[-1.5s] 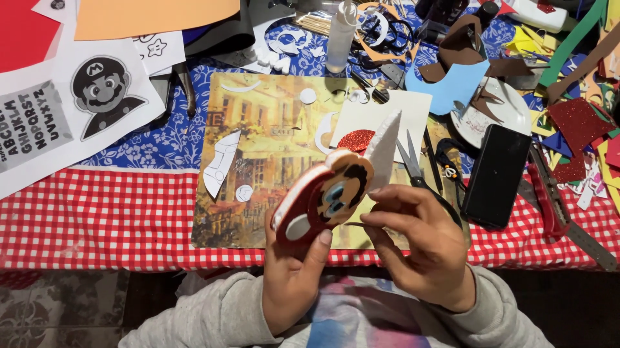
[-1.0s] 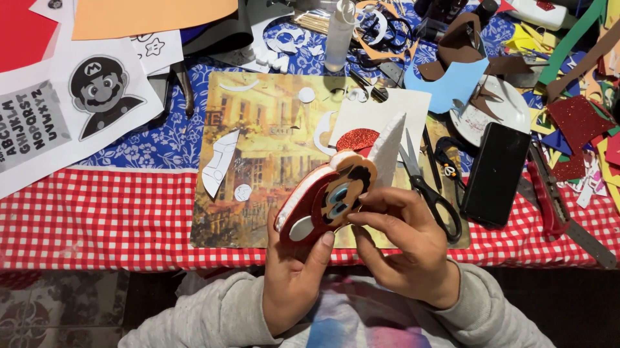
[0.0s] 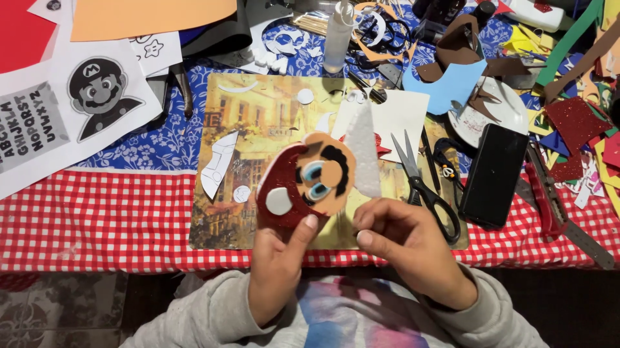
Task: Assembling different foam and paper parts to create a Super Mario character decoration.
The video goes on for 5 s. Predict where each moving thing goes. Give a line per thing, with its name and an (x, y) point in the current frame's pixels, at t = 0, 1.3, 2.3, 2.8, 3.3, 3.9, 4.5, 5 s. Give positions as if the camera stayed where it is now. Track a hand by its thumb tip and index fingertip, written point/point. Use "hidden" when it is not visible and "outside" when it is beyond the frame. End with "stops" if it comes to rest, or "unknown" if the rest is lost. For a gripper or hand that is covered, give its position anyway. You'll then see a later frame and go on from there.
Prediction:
foam Mario figure with red glitter cap and white base: (316, 179) (336, 192) (334, 192) (328, 191) (333, 192) (331, 190) stops
small brown foam sideburn strip: (356, 233) (337, 222) (333, 221) (338, 220) (341, 221) (340, 218) (336, 219) (334, 217)
left hand: (312, 220)/(321, 207) (324, 228)/(308, 189) (324, 232)/(309, 194) (322, 230)/(307, 192) (326, 231)/(309, 190) (326, 230)/(316, 190) stops
right hand: (362, 237)/(365, 227) (348, 226)/(346, 214) (345, 227)/(342, 215) (348, 232)/(346, 218) (354, 228)/(357, 223) (355, 231)/(363, 223) (354, 235)/(356, 230) (354, 239)/(354, 232)

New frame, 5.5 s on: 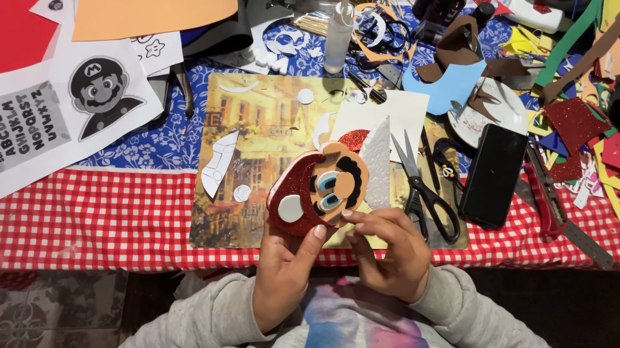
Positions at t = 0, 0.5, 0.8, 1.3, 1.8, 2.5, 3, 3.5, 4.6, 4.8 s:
small brown foam sideburn strip: (334, 217) (334, 217) (334, 217) (338, 221) (330, 227) (321, 224) hidden hidden hidden hidden
left hand: (320, 227)/(314, 192) (321, 228)/(312, 191) (322, 228)/(321, 196) (322, 240)/(294, 197) (313, 230)/(301, 186) (328, 230)/(298, 181) (325, 230)/(295, 179) (329, 232)/(300, 186) stops
right hand: (357, 234)/(360, 226) (343, 234)/(360, 220) (372, 232)/(382, 222) (376, 224)/(386, 222) (371, 221)/(363, 202) (365, 220)/(354, 209) (348, 346)/(388, 297) outside/(373, 291) (326, 337)/(365, 290) (324, 332)/(360, 284)

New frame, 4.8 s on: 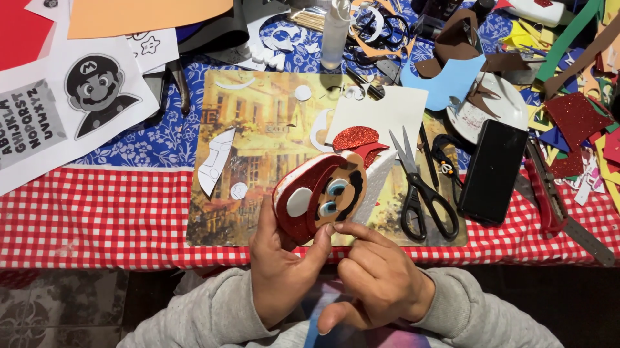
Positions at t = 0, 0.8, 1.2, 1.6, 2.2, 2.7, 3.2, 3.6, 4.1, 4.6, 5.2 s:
right hand: (319, 330)/(356, 282) (311, 330)/(342, 278) (309, 327)/(341, 278) (310, 329)/(345, 281) (307, 326)/(340, 278) (308, 324)/(343, 278) (312, 331)/(345, 282) stops

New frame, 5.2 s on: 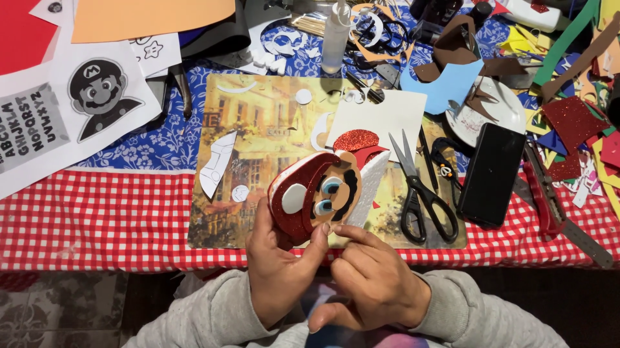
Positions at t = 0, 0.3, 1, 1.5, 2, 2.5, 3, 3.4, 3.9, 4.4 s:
foam Mario figure with red glitter cap and white base: (325, 195) (324, 196) (324, 196) (324, 194) (334, 236) (337, 214) (344, 204) (338, 207) stops
small brown foam sideburn strip: hidden hidden hidden hidden (305, 238) (306, 222) (315, 216) hidden hidden hidden
left hand: (323, 227)/(297, 191) (323, 227)/(297, 191) (323, 228)/(297, 190) (322, 227)/(296, 190) (317, 253)/(331, 190) (301, 205)/(304, 167) (286, 220)/(292, 184) (327, 227)/(300, 168) (312, 222)/(304, 211) (321, 220)/(321, 212)
right hand: (310, 328)/(345, 281) (311, 327)/(343, 279) (310, 327)/(343, 279) (315, 329)/(349, 286) (410, 229)/(379, 196) (360, 246)/(351, 213) (365, 232)/(365, 207) (359, 234)/(363, 212) stops

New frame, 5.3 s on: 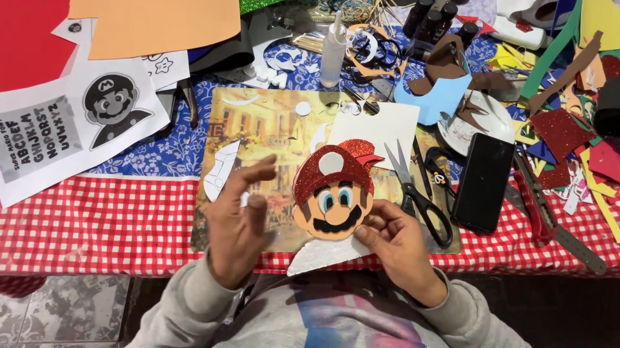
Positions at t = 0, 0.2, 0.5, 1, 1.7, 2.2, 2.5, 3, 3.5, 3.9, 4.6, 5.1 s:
foam Mario figure with red glitter cap and white base: (333, 201) (331, 202) (329, 205) (334, 208) (349, 215) (351, 215) (347, 224) (318, 192) (333, 198) (334, 199) (333, 203) (336, 178)
small brown foam sideburn strip: (306, 211) (306, 213) (306, 218) (306, 227) (312, 233) (317, 238) (320, 242) (290, 199) hidden hidden (303, 210) (307, 184)
left hand: (255, 197)/(270, 171) (303, 200)/(300, 163) (318, 200)/(318, 188) (338, 239)/(331, 204) (344, 254)/(342, 209) (347, 257)/(347, 221) (350, 255)/(349, 224) (319, 219)/(324, 197) (336, 233)/(330, 204) (332, 233)/(328, 194) (333, 233)/(338, 201) (325, 224)/(326, 181)
right hand: (357, 229)/(355, 208) (354, 232)/(355, 207) (353, 233)/(354, 208) (363, 236)/(365, 209) (352, 241)/(358, 224) (352, 235)/(361, 218) (400, 203)/(416, 200) (420, 193)/(426, 165) (339, 219)/(342, 200) (337, 221)/(341, 202) (468, 169)/(477, 168) (364, 193)/(361, 174)

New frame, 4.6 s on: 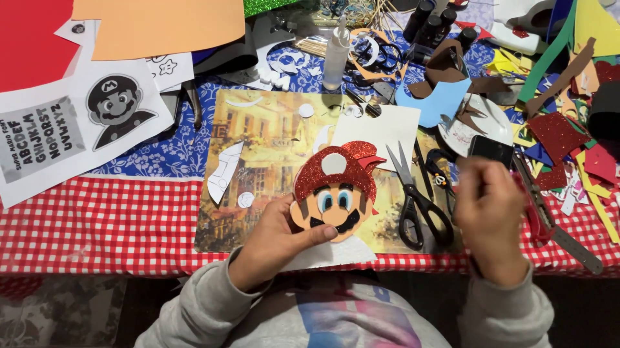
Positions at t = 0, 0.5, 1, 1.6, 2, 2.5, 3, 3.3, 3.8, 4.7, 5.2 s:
foam Mario figure with red glitter cap and white base: (333, 202) (335, 177) (329, 172) (293, 151) (325, 178) (335, 176) (327, 193) (336, 202) (339, 203) (337, 223) (347, 219)
small brown foam sideburn strip: (303, 209) (306, 183) (300, 180) (271, 155) (296, 183) (308, 182) hidden hidden hidden hidden hidden
left hand: (334, 231)/(338, 200) (325, 223)/(325, 180) (314, 215)/(318, 204) (280, 197)/(279, 189) (294, 219)/(294, 204) (313, 233)/(312, 211) (309, 208)/(313, 186) (317, 214)/(322, 192) (323, 232)/(320, 204) (317, 219)/(333, 200) (338, 238)/(334, 208)
right hand: (465, 168)/(474, 166) (363, 192)/(360, 174) (347, 209)/(344, 197) (382, 191)/(378, 194) (376, 210)/(371, 191) (356, 223)/(352, 212) (361, 223)/(358, 204) (367, 207)/(361, 196) (358, 254)/(361, 236) (436, 189)/(439, 188) (363, 240)/(379, 245)

